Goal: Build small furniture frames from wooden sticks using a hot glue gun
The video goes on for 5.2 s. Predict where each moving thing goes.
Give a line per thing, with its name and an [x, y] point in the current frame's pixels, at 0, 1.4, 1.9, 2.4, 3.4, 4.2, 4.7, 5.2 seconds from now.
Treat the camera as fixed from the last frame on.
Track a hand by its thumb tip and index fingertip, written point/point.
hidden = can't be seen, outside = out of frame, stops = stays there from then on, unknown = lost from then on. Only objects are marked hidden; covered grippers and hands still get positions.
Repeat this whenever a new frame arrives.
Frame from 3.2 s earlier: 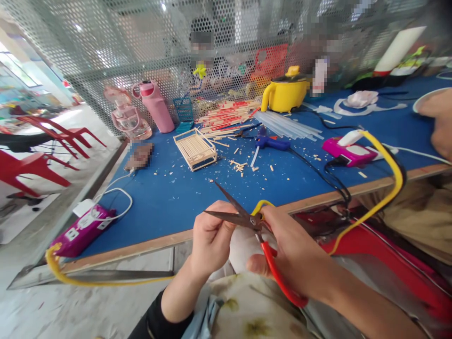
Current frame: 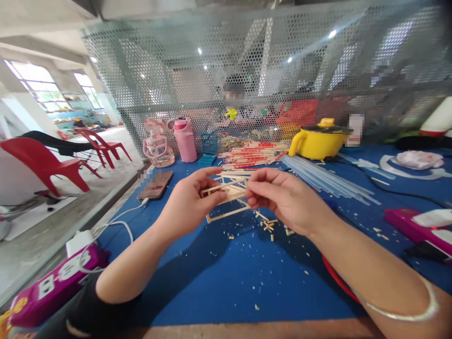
wooden stick furniture frame: [227, 197] [228, 201] [223, 203] [224, 206] [222, 209] stops
short wooden stick piece: hidden [247, 182] [222, 185] [219, 190] hidden hidden hidden [215, 189]
left hand: [228, 193]/[224, 171] [232, 205]/[220, 173] [218, 205]/[211, 163] [218, 198]/[215, 161] [220, 187]/[218, 163] [221, 189]/[218, 164] [219, 189]/[216, 164] [215, 189]/[214, 163]
right hand: [249, 181]/[252, 186] [253, 186]/[252, 188] [231, 187]/[228, 190] [228, 186]/[223, 190] [222, 187]/[218, 170] [215, 187]/[216, 170] [226, 190]/[222, 170] [225, 185]/[219, 192]

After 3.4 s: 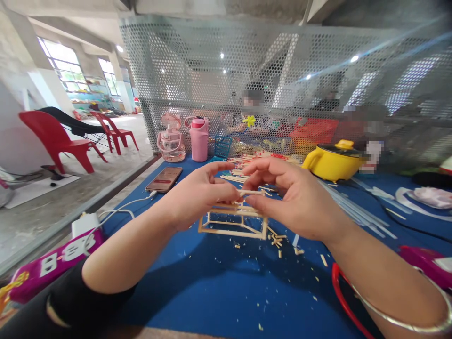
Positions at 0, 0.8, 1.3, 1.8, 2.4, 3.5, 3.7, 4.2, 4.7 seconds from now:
scissors with red and yellow handles: [342, 287] [342, 287] [342, 287] [342, 287] [342, 287] [342, 287] [342, 287] [342, 287] [355, 280]
short wooden stick piece: hidden hidden hidden [237, 195] [239, 198] [248, 200] [243, 198] hidden hidden
left hand: [243, 194]/[239, 169] [244, 197]/[238, 170] [242, 197]/[236, 169] [238, 196]/[236, 169] [245, 205]/[235, 169] [248, 197]/[232, 172] [249, 199]/[233, 172] [252, 200]/[233, 172] [254, 209]/[234, 177]
right hand: [245, 195]/[242, 176] [237, 193]/[237, 176] [248, 199]/[248, 177] [249, 194]/[241, 200] [251, 192]/[243, 200] [259, 192]/[250, 194] [252, 196]/[244, 201] [246, 196]/[240, 197] [363, 290]/[363, 278]

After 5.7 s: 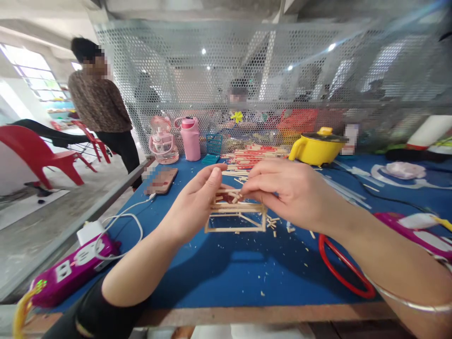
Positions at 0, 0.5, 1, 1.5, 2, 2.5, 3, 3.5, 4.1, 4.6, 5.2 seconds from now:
scissors with red and yellow handles: [335, 252] [335, 252] [335, 252] [335, 252] [335, 252] [341, 283] [351, 338] outside outside [349, 307] [343, 302]
wooden stick furniture frame: [236, 211] [231, 226] [214, 202] stops
short wooden stick piece: [237, 197] [249, 228] [261, 262] [277, 303] [293, 305] [276, 278] [288, 289] [283, 296] [292, 307] [299, 317] [281, 291]
left hand: [225, 167]/[230, 168] [191, 203]/[205, 195] [175, 181]/[195, 189] [282, 309]/[280, 317] [305, 313]/[298, 314] [284, 284]/[275, 281] [291, 294]/[290, 293] [276, 305]/[288, 301] [280, 316]/[295, 320] [291, 323]/[302, 320] [290, 318]/[297, 315]
right hand: [248, 189]/[242, 196] [262, 252]/[262, 261] [234, 221]/[233, 211] [288, 305]/[277, 309] [306, 318]/[289, 297] unknown

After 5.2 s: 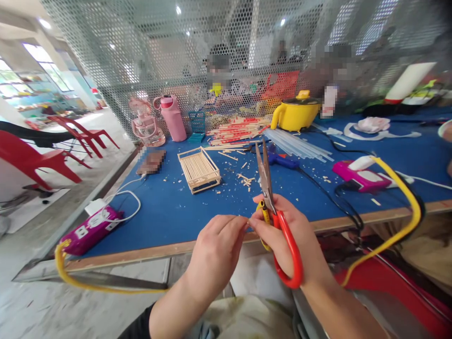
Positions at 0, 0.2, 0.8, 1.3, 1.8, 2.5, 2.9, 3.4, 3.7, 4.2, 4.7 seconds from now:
scissors with red and yellow handles: [273, 209] [270, 215] [253, 235] [255, 236] [251, 234] [251, 236] [250, 236] [250, 237] [249, 238] [250, 240] [249, 235]
short wooden stick piece: [237, 213] [234, 209] [231, 213] [233, 214] [232, 215] [230, 215] [231, 216] [231, 216] [229, 215] [225, 212] hidden
left hand: [243, 228]/[249, 226] [233, 214]/[238, 214] [227, 218]/[234, 216] [226, 221]/[234, 219] [224, 222]/[234, 220] [224, 223]/[232, 219] [225, 223]/[232, 222] [223, 224]/[232, 223] [220, 225]/[231, 223] [221, 219]/[228, 213] [221, 221]/[230, 220]
right hand: [244, 214]/[254, 201] [245, 229]/[251, 203] [231, 270]/[239, 213] [231, 268]/[241, 213] [227, 269]/[237, 213] [227, 268]/[237, 213] [225, 272]/[237, 213] [223, 270]/[236, 214] [225, 284]/[235, 217] [226, 264]/[235, 234] [223, 265]/[235, 214]

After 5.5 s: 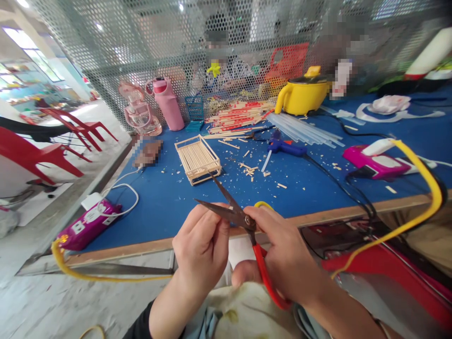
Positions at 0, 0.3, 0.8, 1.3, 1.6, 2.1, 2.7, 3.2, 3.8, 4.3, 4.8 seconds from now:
scissors with red and yellow handles: [253, 234] [259, 232] [258, 232] [324, 206] [291, 189] stops
wooden stick furniture frame: [198, 159] [198, 159] [198, 159] [198, 159] [198, 159] [198, 159] [202, 151] [201, 152] stops
short wooden stick piece: hidden [228, 206] [232, 207] [235, 204] [229, 196] [218, 180] [213, 162] [207, 143] [194, 141] hidden hidden
left hand: [220, 217]/[233, 218] [225, 211]/[232, 208] [229, 211]/[236, 210] [232, 208]/[235, 213] [230, 195]/[233, 205] [219, 180]/[221, 188] [208, 157]/[204, 135] [200, 143]/[202, 123] [201, 143]/[195, 123] stops
right hand: [224, 268]/[239, 221] [238, 265]/[244, 229] [236, 247]/[244, 225] [319, 201]/[333, 209] [269, 176]/[265, 172] [220, 176]/[221, 184] [217, 147]/[218, 147] [213, 141]/[213, 142] [202, 133]/[198, 141] [199, 137]/[197, 142] [202, 138]/[197, 128]

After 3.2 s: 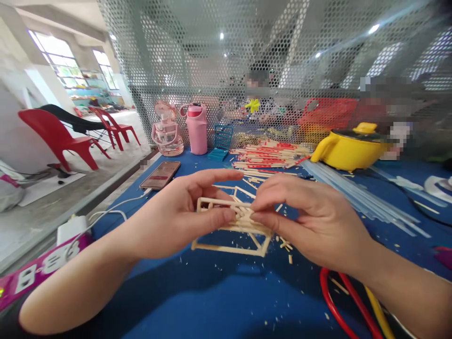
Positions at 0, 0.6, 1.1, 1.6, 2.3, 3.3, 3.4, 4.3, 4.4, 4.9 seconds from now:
wooden stick furniture frame: [232, 222] [227, 220] [228, 221] [228, 222] [228, 229] [229, 229] [229, 230] [233, 235] stops
short wooden stick piece: [245, 211] [227, 204] hidden hidden hidden [225, 219] [225, 218] [224, 226] [224, 226] [225, 230]
left hand: [236, 210]/[241, 173] [237, 210]/[229, 168] [238, 205]/[228, 167] [239, 205]/[226, 170] [240, 215]/[227, 178] [243, 224]/[232, 181] [241, 224]/[231, 180] [241, 230]/[232, 178] [241, 229]/[231, 178] [234, 233]/[226, 181]
right hand: [256, 210]/[256, 214] [243, 197]/[232, 203] [238, 203]/[230, 205] [240, 201]/[235, 185] [232, 214]/[231, 194] [233, 212]/[237, 184] [233, 210]/[237, 185] [232, 224]/[227, 183] [230, 223]/[227, 184] [233, 230]/[232, 192]

